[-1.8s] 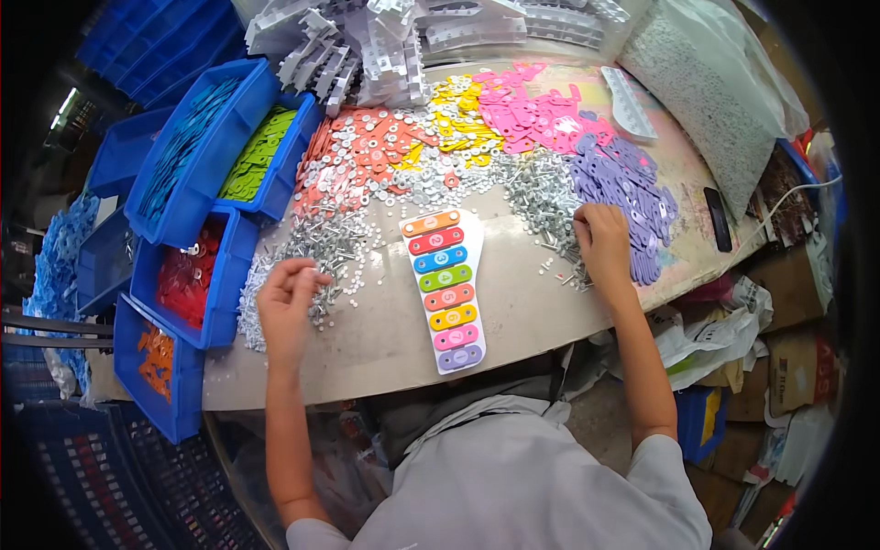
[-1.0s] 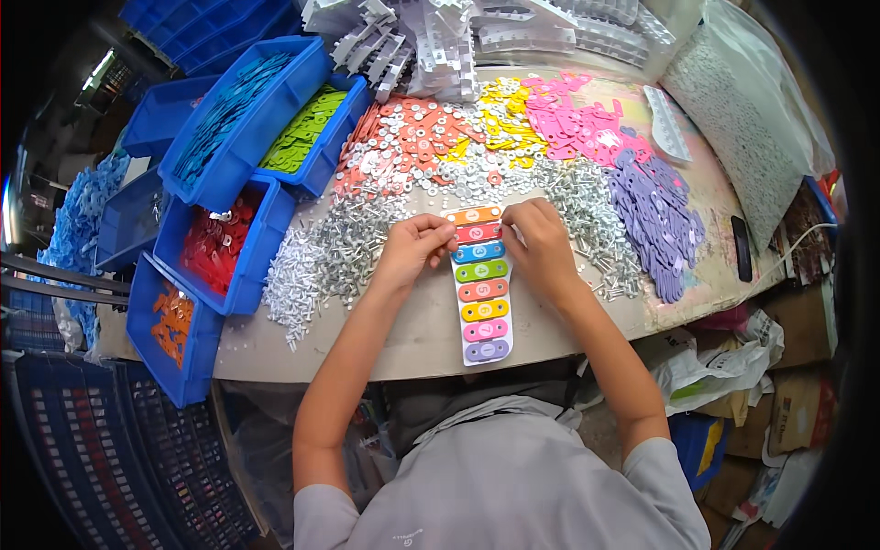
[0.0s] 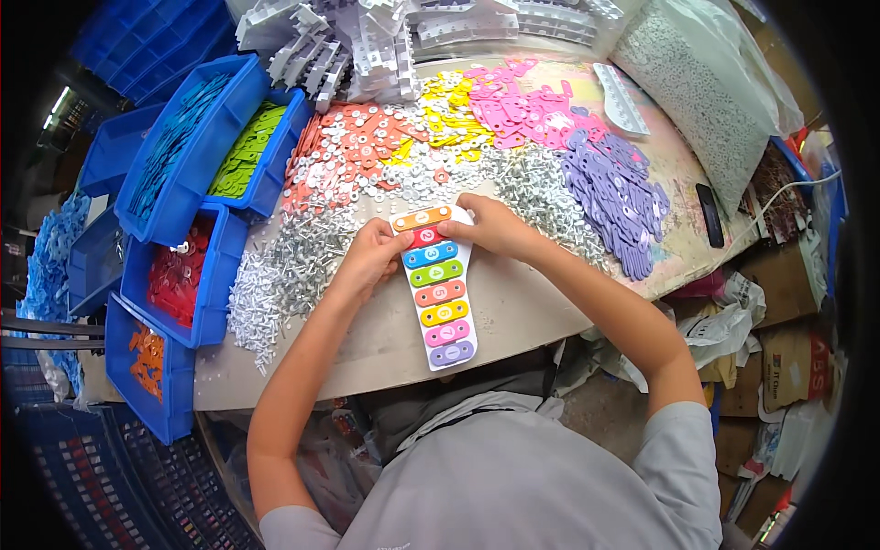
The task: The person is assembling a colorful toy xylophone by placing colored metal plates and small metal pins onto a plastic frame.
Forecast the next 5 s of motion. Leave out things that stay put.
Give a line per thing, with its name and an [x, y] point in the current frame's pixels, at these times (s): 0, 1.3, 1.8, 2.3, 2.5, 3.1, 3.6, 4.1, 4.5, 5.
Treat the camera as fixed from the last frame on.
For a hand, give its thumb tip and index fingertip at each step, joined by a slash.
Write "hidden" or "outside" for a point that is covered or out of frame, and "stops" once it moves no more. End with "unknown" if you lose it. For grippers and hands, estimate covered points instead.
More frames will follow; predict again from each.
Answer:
left hand: [411, 231]/[397, 237] [283, 284]/[284, 283] [403, 257]/[408, 255] [421, 251]/[405, 234] [422, 252]/[414, 234] [404, 278]/[395, 261] [274, 312]/[271, 310] [271, 307]/[265, 305] [263, 311]/[257, 312] [393, 290]/[392, 288]
right hand: [438, 232]/[456, 211] [488, 235]/[492, 230] [456, 246]/[464, 242] [453, 245]/[475, 225] [448, 245]/[465, 222] [516, 204]/[518, 195] [545, 194]/[547, 190] [487, 258]/[492, 263] [465, 264]/[473, 272] [463, 255]/[478, 264]

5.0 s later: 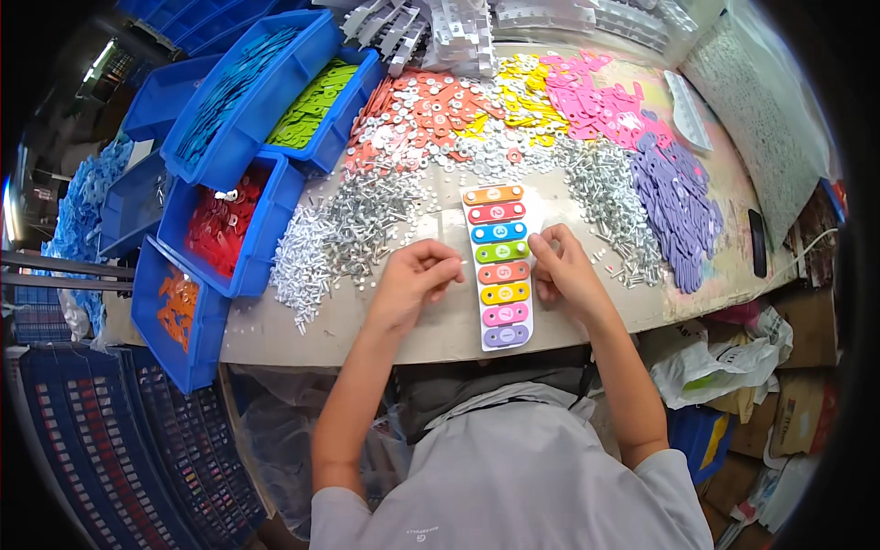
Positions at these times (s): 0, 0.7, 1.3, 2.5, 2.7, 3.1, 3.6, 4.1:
left hand: [455, 262]/[454, 260] [489, 247]/[473, 229] [489, 246]/[483, 239] [321, 287]/[317, 284] [318, 287]/[313, 283] [424, 288]/[429, 283] [481, 271]/[483, 272] [504, 269]/[488, 257]
right hand: [528, 238]/[540, 249] [522, 242]/[524, 253] [514, 241]/[514, 254] [652, 226]/[645, 205] [600, 240]/[597, 226] [529, 272]/[536, 267] [528, 270]/[536, 268] [519, 266]/[530, 285]

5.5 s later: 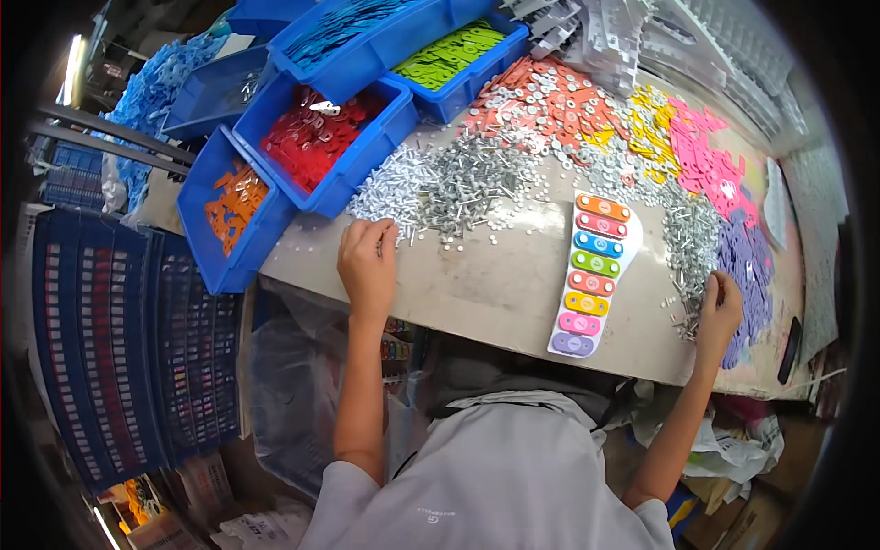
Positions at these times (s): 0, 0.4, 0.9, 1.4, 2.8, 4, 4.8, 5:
left hand: [395, 227]/[391, 222] [397, 220]/[396, 213] [539, 294]/[538, 292] [561, 300]/[563, 294] [403, 233]/[398, 233] [545, 319]/[548, 313] [570, 323]/[567, 288] [570, 321]/[573, 288]
right hand: [715, 281]/[716, 277] [695, 291]/[698, 284] [627, 308]/[625, 310] [604, 307]/[604, 311] [619, 310]/[619, 311] [683, 311]/[681, 318] [586, 326]/[593, 327] [581, 325]/[580, 336]

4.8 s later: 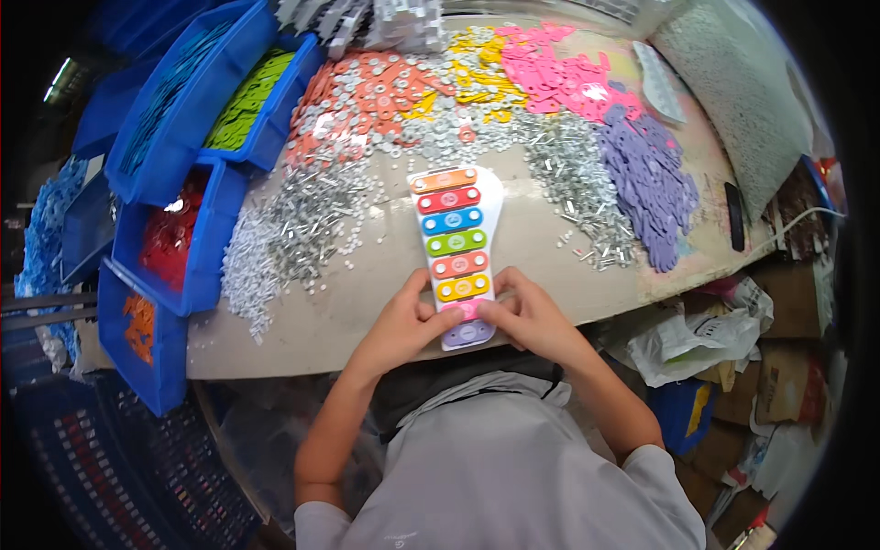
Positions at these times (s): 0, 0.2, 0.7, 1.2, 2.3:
left hand: [461, 311]/[448, 274] [460, 309]/[454, 271] [455, 312]/[444, 276] [349, 326]/[349, 324] [369, 330]/[361, 319]
right hand: [479, 306]/[492, 300] [474, 307]/[482, 315] [502, 283]/[504, 288] [627, 208]/[631, 208] [496, 324]/[500, 321]

